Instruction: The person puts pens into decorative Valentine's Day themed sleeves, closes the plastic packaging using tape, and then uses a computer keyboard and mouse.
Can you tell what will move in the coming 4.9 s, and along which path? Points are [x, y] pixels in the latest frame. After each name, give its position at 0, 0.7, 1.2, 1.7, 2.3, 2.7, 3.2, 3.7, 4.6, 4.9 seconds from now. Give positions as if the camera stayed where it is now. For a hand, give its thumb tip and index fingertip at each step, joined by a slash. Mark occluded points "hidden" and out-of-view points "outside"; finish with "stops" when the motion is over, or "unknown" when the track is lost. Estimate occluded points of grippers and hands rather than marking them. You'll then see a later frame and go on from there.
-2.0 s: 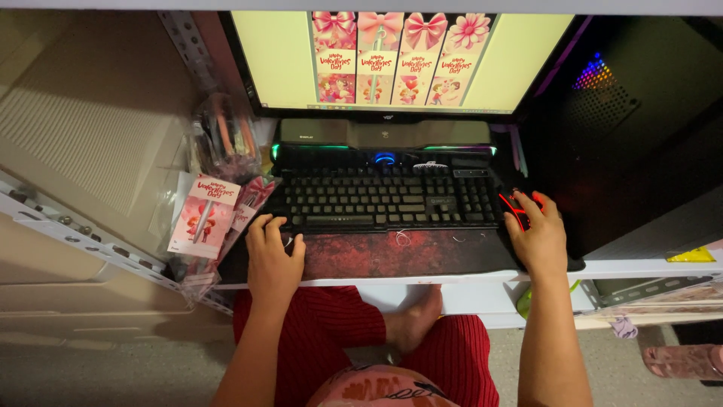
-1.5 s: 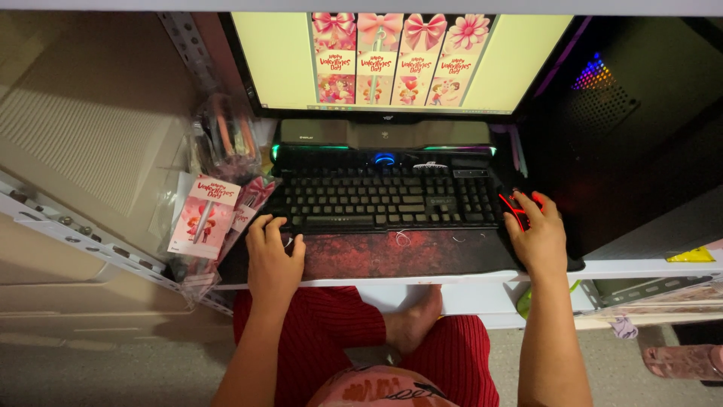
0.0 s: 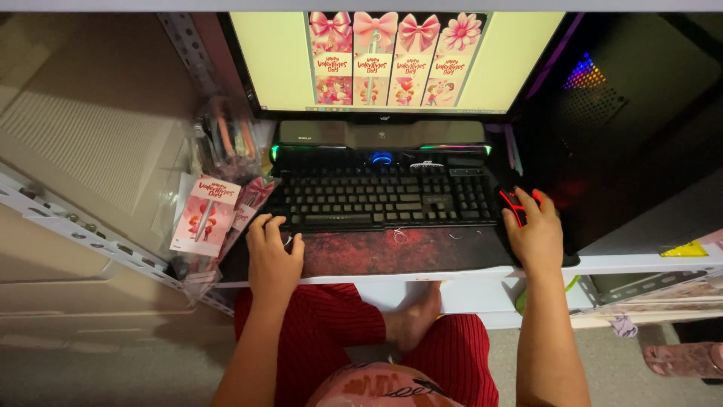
left hand: [297, 237]/[283, 221] [296, 237]/[282, 220] [296, 236]/[295, 201] [293, 238]/[312, 205] [290, 236]/[294, 207] [298, 241]/[293, 210] stops

